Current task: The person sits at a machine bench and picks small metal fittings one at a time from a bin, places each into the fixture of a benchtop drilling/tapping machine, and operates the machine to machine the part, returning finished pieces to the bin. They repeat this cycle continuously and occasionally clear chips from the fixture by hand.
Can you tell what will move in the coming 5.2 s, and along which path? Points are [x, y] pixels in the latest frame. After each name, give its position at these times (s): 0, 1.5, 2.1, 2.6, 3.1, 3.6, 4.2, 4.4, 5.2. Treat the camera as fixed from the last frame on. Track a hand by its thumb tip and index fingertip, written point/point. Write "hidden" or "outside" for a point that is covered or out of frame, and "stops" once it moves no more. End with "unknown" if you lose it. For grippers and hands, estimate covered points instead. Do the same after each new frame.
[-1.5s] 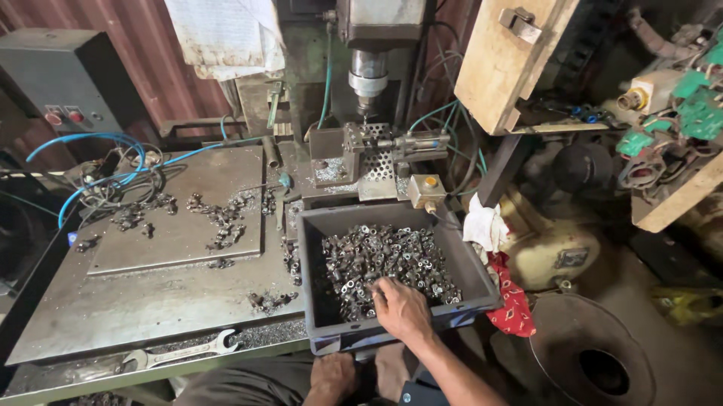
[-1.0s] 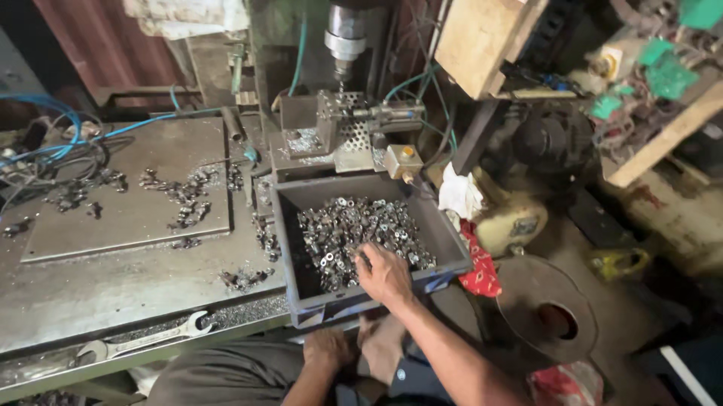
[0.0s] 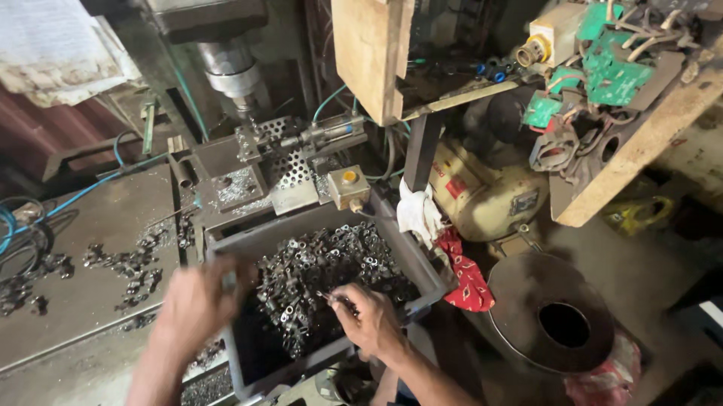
small metal fitting: [332, 298] [288, 176] [295, 180] [308, 220] [344, 278] [343, 280] [344, 278] [342, 280] [306, 207]
left hand: [246, 283]/[244, 275] [255, 287]/[258, 268] [256, 285]/[259, 264] [255, 282]/[255, 259] [245, 233]/[242, 225] [240, 160]/[243, 162] [244, 167]/[242, 164] [249, 163]/[243, 166] [254, 290]/[258, 274]
right hand: [333, 305]/[334, 298] [290, 178]/[290, 179] [302, 180]/[301, 180] [324, 231]/[323, 227] [357, 288]/[357, 280] [354, 290]/[353, 283] [354, 287]/[355, 279] [356, 290]/[354, 282] [317, 211]/[313, 205]

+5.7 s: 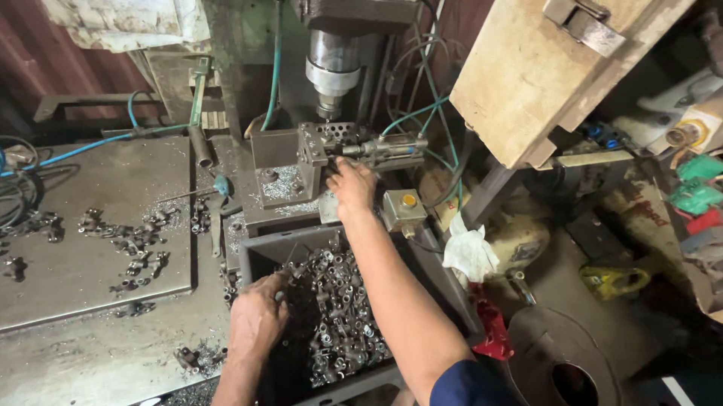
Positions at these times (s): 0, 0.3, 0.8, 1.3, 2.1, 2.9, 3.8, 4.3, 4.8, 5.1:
left hand: [280, 298]/[288, 274] [280, 299]/[287, 272] [281, 287]/[286, 261] [268, 282]/[260, 259] [219, 328]/[211, 306] [383, 372]/[382, 358] [377, 375]/[373, 365] [378, 381]/[373, 372] [358, 359]/[352, 351] [327, 333]/[321, 327]
right hand: [340, 160]/[342, 160] [344, 159]/[347, 161] [361, 178]/[365, 168] [386, 194]/[391, 188] outside outside outside outside/[383, 385] [379, 384]/[347, 349] [367, 305]/[366, 297]

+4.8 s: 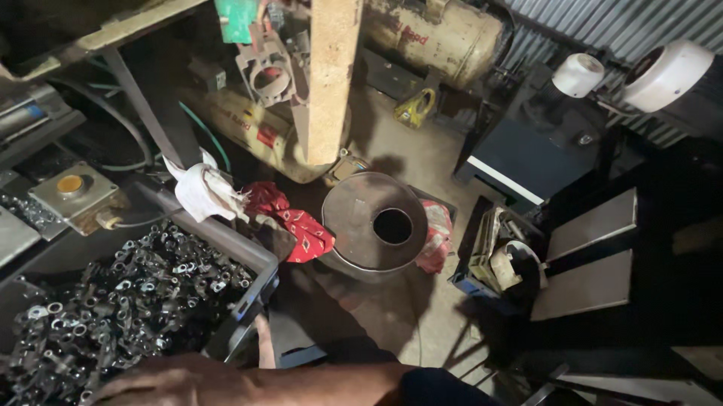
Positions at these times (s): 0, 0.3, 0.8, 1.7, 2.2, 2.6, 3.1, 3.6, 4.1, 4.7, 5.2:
small metal fitting: hidden [137, 308] [139, 313] [57, 284] outside outside hidden hidden hidden hidden hidden
small metal fitting: hidden hidden hidden hidden hidden hidden hidden hidden [185, 268] [86, 352] [138, 304]
left hand: [228, 341]/[221, 338] [167, 355]/[159, 352] outside outside outside outside outside outside outside outside outside/[6, 397]
right hand: [179, 400]/[125, 397] [137, 324]/[141, 312] [150, 323]/[148, 302] [90, 283]/[82, 277] outside outside [49, 191]/[35, 157] [159, 278]/[155, 243] [188, 275]/[182, 253] [103, 357]/[80, 353] [148, 283]/[141, 284]

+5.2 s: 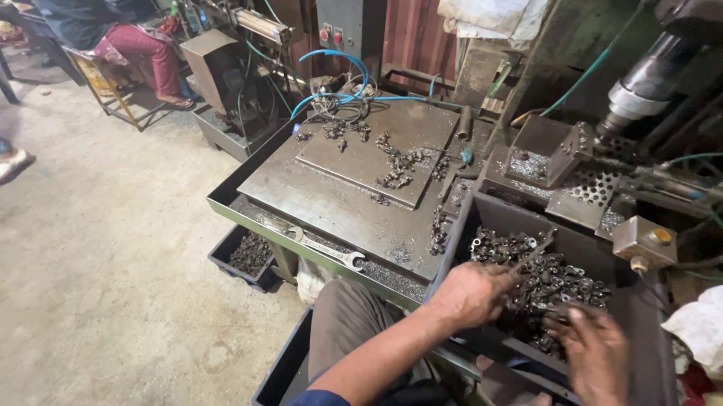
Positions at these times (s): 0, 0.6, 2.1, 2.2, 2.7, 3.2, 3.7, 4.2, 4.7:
thin metal tongs: [531, 255] [509, 251] [505, 262] [499, 263] [496, 255] [494, 248] [491, 242] [496, 241] [497, 239]
small metal fitting: [556, 314] hidden [670, 346] [664, 349] [642, 342] [640, 341] [599, 233] [601, 174] hidden
left hand: [502, 305]/[522, 275] [477, 287]/[494, 257] [474, 283]/[487, 268] [477, 277]/[492, 261] [568, 173]/[576, 164] [570, 171]/[572, 168] [479, 254]/[486, 244] [482, 254]/[491, 243] [483, 254]/[493, 241]
right hand: [579, 317]/[575, 312] [647, 337]/[644, 335] [677, 354]/[661, 332] [679, 354]/[675, 337] [647, 365]/[655, 357] [646, 364]/[650, 355] [609, 254]/[607, 242] [603, 172]/[602, 174] [649, 230]/[660, 221]

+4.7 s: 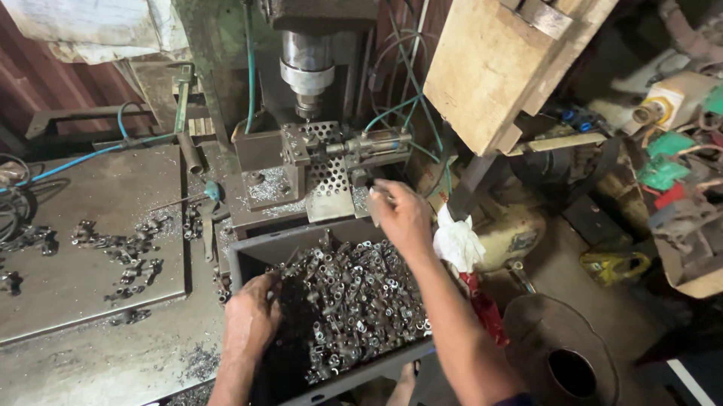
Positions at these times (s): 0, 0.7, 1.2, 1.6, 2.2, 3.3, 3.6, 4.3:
thin metal tongs: [277, 273] [243, 262] [96, 254] [104, 226] [186, 268] [278, 308] [354, 290] [294, 174]
small metal fitting: hidden hidden hidden hidden hidden [333, 320] [363, 320] [388, 300]
bunch of small metal fittings: [130, 259] [130, 259] [130, 259] [130, 247] [217, 293] [206, 300] stops
left hand: [274, 298]/[275, 278] [244, 280]/[244, 268] [106, 249]/[102, 249] [118, 231]/[114, 230] [201, 286]/[199, 282] [275, 323]/[275, 310] [351, 334]/[349, 315] [297, 184]/[288, 183]
right hand: [376, 195]/[378, 182] [384, 301]/[394, 270] [399, 331]/[403, 309] [437, 359]/[437, 340] [398, 322]/[402, 308] [347, 335]/[341, 311] [356, 333]/[354, 316] [394, 318]/[392, 299]

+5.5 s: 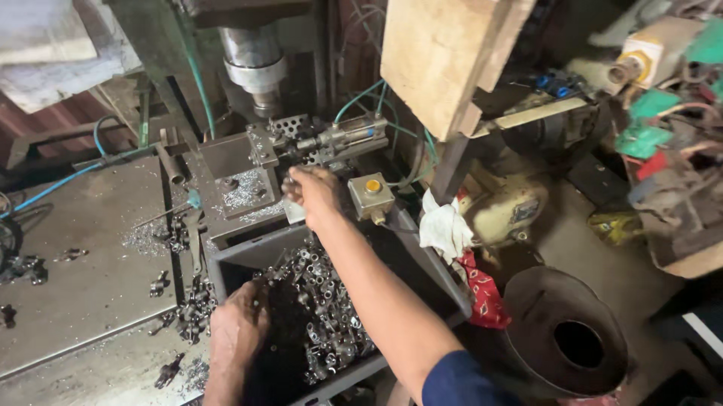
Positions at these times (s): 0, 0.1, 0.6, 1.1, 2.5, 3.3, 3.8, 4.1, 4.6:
thin metal tongs: [262, 280] [265, 278] [266, 277] [269, 274] [156, 352] [332, 291] [268, 294] [275, 304] [275, 309]
small metal fitting: [293, 171] [291, 163] [306, 175] [297, 151] hidden hidden hidden hidden hidden
small metal fitting: hidden hidden hidden hidden hidden [360, 298] [431, 252] [425, 252] [421, 251]
left hand: [262, 296]/[261, 287] [262, 297]/[260, 287] [263, 301]/[261, 288] [264, 302]/[262, 285] [161, 378]/[161, 366] [324, 354]/[327, 317] [267, 337]/[265, 303] [267, 338]/[266, 308] [266, 344]/[269, 313]
right hand: [293, 171]/[294, 171] [295, 165]/[296, 164] [310, 178]/[310, 174] [297, 156]/[295, 153] [397, 295]/[399, 280] [376, 298]/[369, 288] [431, 263]/[434, 249] [426, 267]/[431, 248] [419, 266]/[423, 250]

